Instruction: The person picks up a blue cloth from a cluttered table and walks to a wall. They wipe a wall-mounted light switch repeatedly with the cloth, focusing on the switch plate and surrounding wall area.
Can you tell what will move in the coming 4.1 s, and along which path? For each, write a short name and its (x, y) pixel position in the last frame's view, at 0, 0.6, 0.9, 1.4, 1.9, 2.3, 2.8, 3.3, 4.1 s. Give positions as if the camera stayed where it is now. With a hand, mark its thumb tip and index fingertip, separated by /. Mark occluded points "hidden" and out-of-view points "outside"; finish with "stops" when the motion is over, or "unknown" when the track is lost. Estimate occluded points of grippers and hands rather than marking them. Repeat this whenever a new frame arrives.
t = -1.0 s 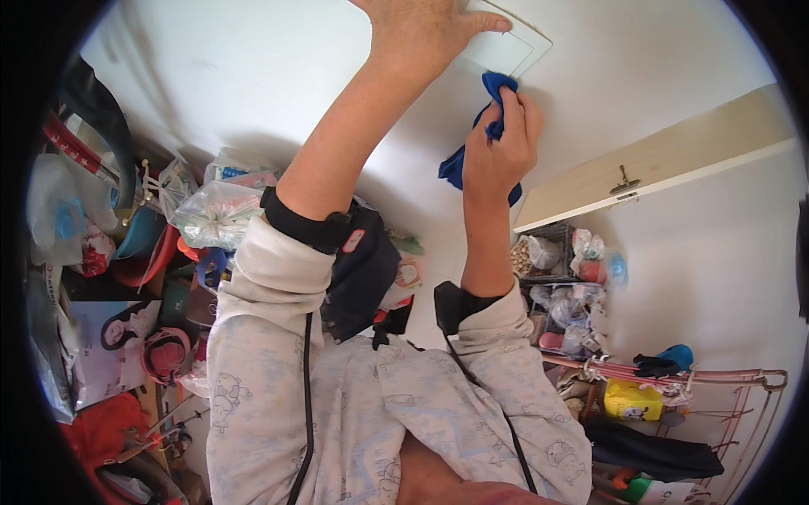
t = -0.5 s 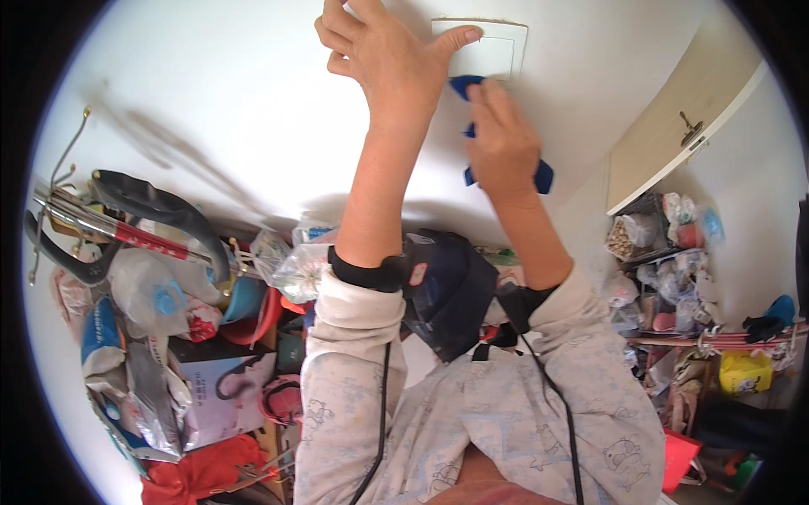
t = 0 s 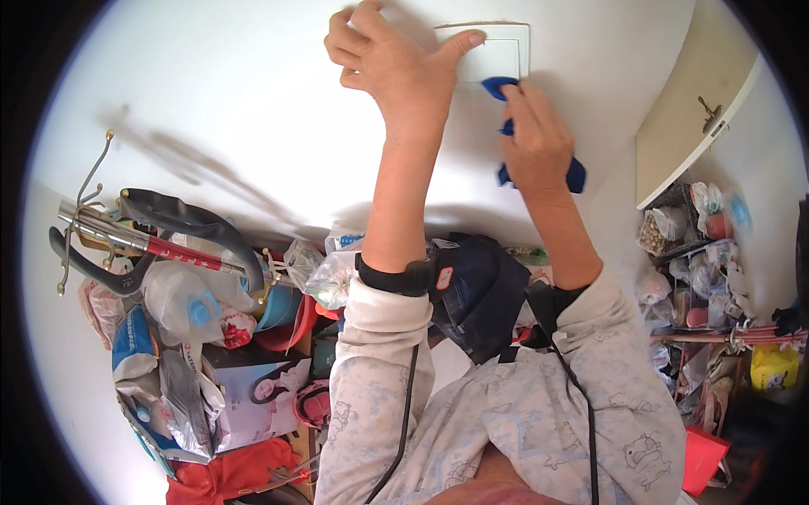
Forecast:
blue cloth: (521, 134) (520, 135) (535, 136) (519, 136) (513, 160) (523, 136) (528, 126) (530, 142) (553, 112)
right hand: (501, 118)/(499, 91) (498, 116)/(498, 91) (518, 117)/(519, 90) (503, 120)/(500, 93) (528, 90)/(528, 81) (532, 64)/(537, 59) (532, 59)/(541, 56) (535, 61)/(543, 56) (538, 33)/(538, 24)

